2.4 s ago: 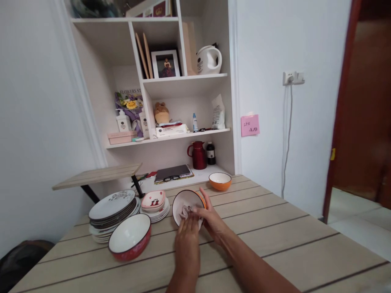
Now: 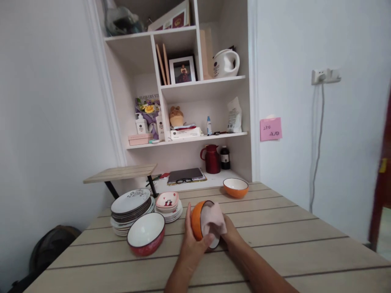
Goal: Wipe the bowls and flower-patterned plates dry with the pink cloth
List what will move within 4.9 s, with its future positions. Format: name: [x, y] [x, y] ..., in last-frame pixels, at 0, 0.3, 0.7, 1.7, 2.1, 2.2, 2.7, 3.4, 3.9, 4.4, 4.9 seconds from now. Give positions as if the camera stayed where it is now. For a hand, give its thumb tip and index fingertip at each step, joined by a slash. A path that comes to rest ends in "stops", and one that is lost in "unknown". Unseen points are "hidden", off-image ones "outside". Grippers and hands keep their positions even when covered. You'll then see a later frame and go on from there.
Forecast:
orange bowl with white inside: [205, 223] [205, 224] [197, 222] [202, 226] [198, 227] [196, 224] [198, 223] [196, 223] stops
pink cloth: [214, 220] [216, 221] [203, 220] [197, 227] [199, 232] [197, 228] [199, 229] [197, 228] [194, 233] stops
left hand: [210, 232]/[188, 206] [208, 234]/[189, 207] [190, 220]/[187, 207] [192, 222]/[189, 209] [190, 221]/[189, 210] [183, 216]/[186, 208] [190, 222]/[182, 209] [188, 218]/[180, 207] [182, 220]/[179, 209] [182, 216]/[179, 205] [185, 220]/[178, 207]
right hand: [208, 221]/[208, 215] [210, 222]/[208, 216] [205, 224]/[204, 207] [201, 252]/[188, 225] [208, 247]/[197, 247] [201, 246]/[194, 244] [199, 245]/[191, 239] [202, 248]/[190, 238] [202, 250]/[188, 244] [203, 249]/[191, 243] [196, 248]/[188, 243]

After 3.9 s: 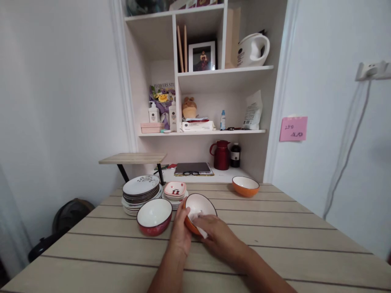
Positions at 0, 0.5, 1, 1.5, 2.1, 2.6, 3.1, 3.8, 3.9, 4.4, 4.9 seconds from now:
orange bowl with white inside: [200, 215] [199, 213] [201, 214] [198, 211] [196, 214] [199, 212] [203, 206] [205, 210] [203, 212] [196, 212] [201, 210]
pink cloth: [200, 221] [201, 220] [200, 220] [201, 216] [199, 218] [202, 220] [212, 213] [203, 216] [200, 218] [200, 213] [203, 216]
left hand: [189, 207]/[186, 197] [190, 204]/[186, 194] [192, 208]/[185, 195] [185, 202]/[185, 193] [188, 209]/[184, 196] [188, 203]/[185, 192] [193, 206]/[191, 195] [201, 211]/[191, 198] [197, 209]/[191, 199] [189, 204]/[195, 203] [196, 209]/[188, 195]
right hand: [206, 238]/[193, 230] [207, 237]/[195, 230] [200, 236]/[192, 230] [205, 233]/[196, 230] [204, 232]/[194, 233] [204, 235]/[195, 224] [200, 220]/[199, 212] [204, 231]/[197, 224] [202, 234]/[192, 224] [203, 225]/[198, 228] [205, 232]/[197, 223]

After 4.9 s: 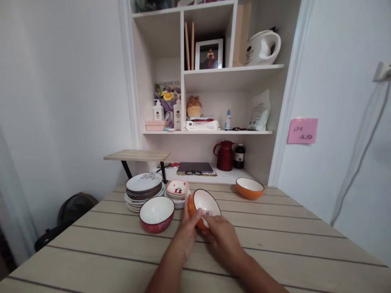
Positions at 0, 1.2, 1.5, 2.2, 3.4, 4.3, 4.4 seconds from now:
left hand: [200, 209]/[191, 195] [200, 211]/[194, 196] [201, 212]/[195, 196] [186, 203]/[197, 196] [192, 205]/[195, 197] [198, 208]/[194, 195] [198, 208]/[195, 196]
right hand: [208, 233]/[199, 223] [207, 229]/[200, 221] [205, 230]/[200, 224] [206, 232]/[199, 222] [211, 224]/[202, 226] [203, 231]/[199, 227] [202, 233]/[197, 227]

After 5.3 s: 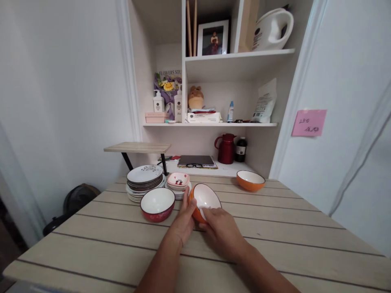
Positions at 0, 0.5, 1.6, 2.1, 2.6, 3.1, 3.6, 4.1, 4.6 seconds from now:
orange bowl with white inside: [205, 203] [199, 207] [203, 209] [200, 208] [209, 193] [207, 199] [201, 204] [204, 203] [206, 206]
pink cloth: [203, 211] [200, 209] [201, 216] [205, 214] [218, 202] [206, 205] [203, 206] stops
left hand: [193, 197]/[188, 186] [190, 201]/[191, 192] [196, 204]/[193, 191] [179, 191]/[184, 185] [200, 199]/[200, 190] [206, 202]/[191, 188] [194, 197]/[198, 194] [193, 196]/[191, 187] [195, 200]/[199, 195]
right hand: [204, 223]/[203, 223] [202, 223]/[198, 227] [201, 232]/[195, 223] [200, 227]/[200, 224] [205, 207]/[205, 201] [206, 215]/[199, 213] [205, 219]/[198, 221] [207, 224]/[199, 218] [204, 223]/[196, 222]

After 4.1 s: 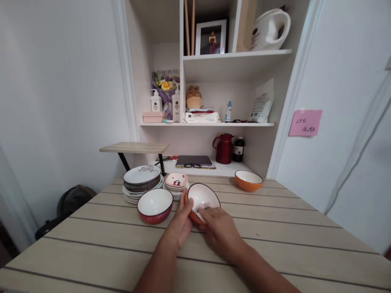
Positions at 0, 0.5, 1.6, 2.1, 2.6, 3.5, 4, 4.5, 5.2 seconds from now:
left hand: [191, 197]/[189, 187] [193, 201]/[197, 196] [202, 205]/[196, 189] [193, 200]/[197, 192] [196, 201]/[197, 190] [201, 205]/[197, 189] [187, 195]/[197, 192] [192, 200]/[187, 188] [188, 197]/[192, 193]
right hand: [206, 225]/[198, 219] [203, 224]/[195, 224] [204, 219]/[195, 211] [205, 221]/[195, 218] [203, 220]/[199, 211] [200, 219]/[193, 213] [201, 220]/[199, 223] [199, 224]/[194, 222] [201, 223]/[200, 226]

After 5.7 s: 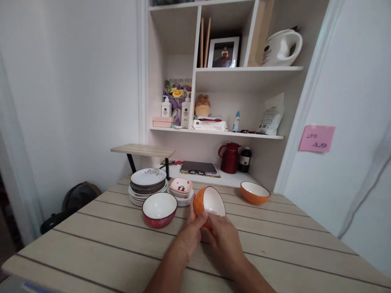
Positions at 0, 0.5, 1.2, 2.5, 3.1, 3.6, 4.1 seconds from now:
orange bowl with white inside: [210, 207] [210, 211] [209, 210] [207, 206] [203, 215] [206, 210] [205, 216]
pink cloth: [211, 213] [205, 214] [209, 217] [208, 214] [209, 216] [208, 218] [203, 221]
left hand: [205, 210]/[198, 195] [202, 208]/[200, 197] [197, 205]/[194, 192] [204, 210]/[194, 193] [195, 206]/[198, 203] [195, 203]/[190, 191] [199, 209]/[195, 196]
right hand: [207, 227]/[202, 223] [202, 229]/[198, 225] [205, 230]/[202, 226] [206, 228]/[200, 224] [210, 225]/[206, 229] [205, 232]/[203, 230] [200, 240]/[200, 235]

